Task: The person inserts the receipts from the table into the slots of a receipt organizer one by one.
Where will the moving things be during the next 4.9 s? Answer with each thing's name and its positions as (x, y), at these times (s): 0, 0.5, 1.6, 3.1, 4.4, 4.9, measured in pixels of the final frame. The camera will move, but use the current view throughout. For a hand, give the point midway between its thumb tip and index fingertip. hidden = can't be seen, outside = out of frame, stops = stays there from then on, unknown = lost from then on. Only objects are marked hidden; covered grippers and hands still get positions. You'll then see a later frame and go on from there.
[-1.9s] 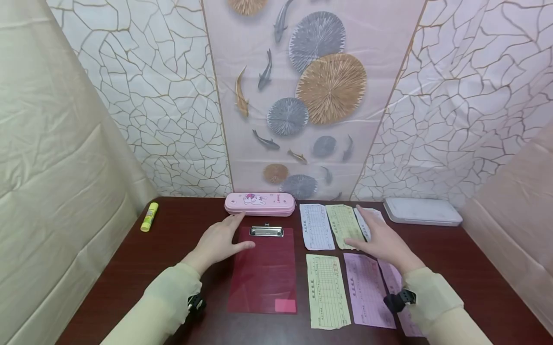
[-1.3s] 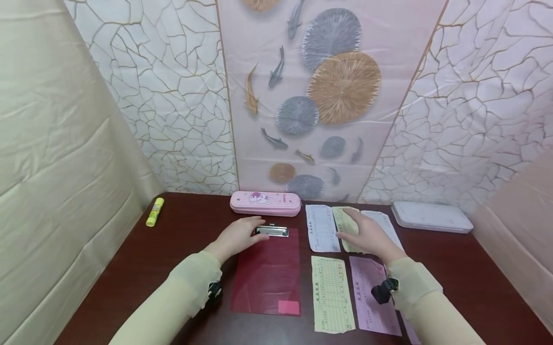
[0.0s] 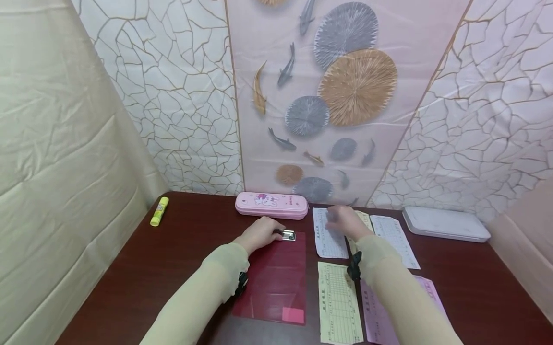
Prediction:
white paper receipt: (329, 234) (329, 233) (327, 234) (336, 229) (293, 254) (282, 255)
right hand: (332, 217) (331, 214) (328, 213) (362, 215) (322, 249) (309, 249)

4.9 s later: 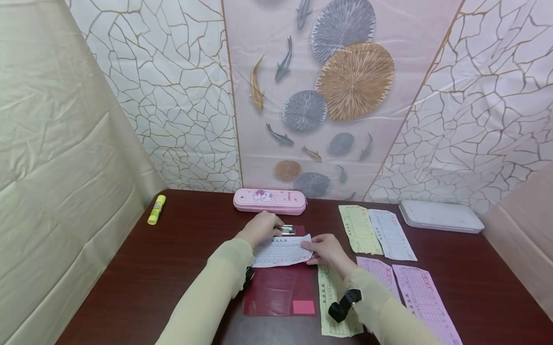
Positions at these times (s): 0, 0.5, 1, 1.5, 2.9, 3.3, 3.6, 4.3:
right hand: (308, 245) (301, 244) (301, 243) (304, 241) (302, 235) (304, 235) (311, 232) (342, 217)

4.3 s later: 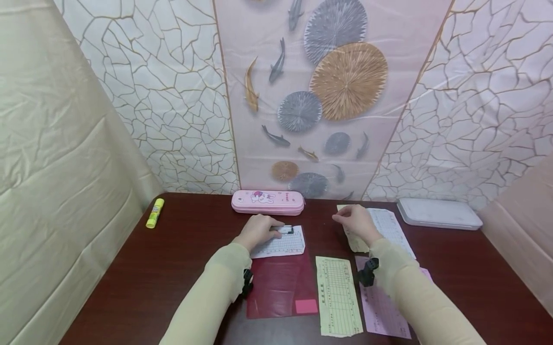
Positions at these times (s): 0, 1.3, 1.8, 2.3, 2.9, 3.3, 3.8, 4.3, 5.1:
yellow paper receipt: (355, 237) (353, 227) (345, 228) (340, 225) (341, 221) (342, 220) (342, 221) (337, 229) (312, 249)
right hand: (339, 216) (354, 208) (356, 211) (356, 208) (363, 211) (369, 213) (367, 217) (365, 229) (340, 245)

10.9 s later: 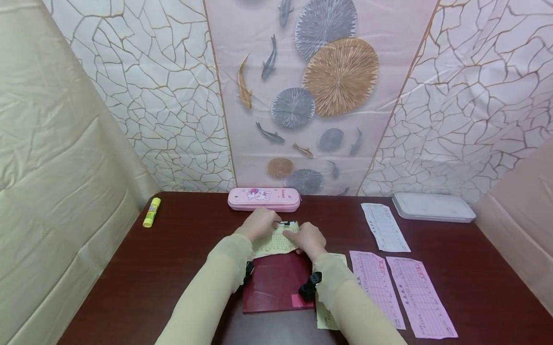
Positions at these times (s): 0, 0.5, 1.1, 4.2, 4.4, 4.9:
yellow paper receipt: (273, 242) (271, 241) (266, 238) (262, 228) stops
white paper receipt: (385, 227) (385, 227) (385, 227) hidden (377, 226) (371, 223)

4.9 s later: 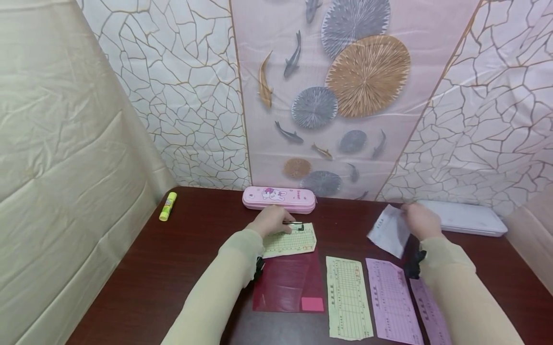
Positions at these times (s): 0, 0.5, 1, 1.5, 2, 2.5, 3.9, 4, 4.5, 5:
white paper receipt: (391, 230) (381, 219) (376, 217) (355, 224) (323, 246) (304, 253) (289, 250) (289, 249) (288, 245) (290, 242)
right hand: (406, 213) (408, 211) (404, 222) (382, 230) (351, 246) (330, 252) (316, 245) (315, 245) (312, 244) (310, 241)

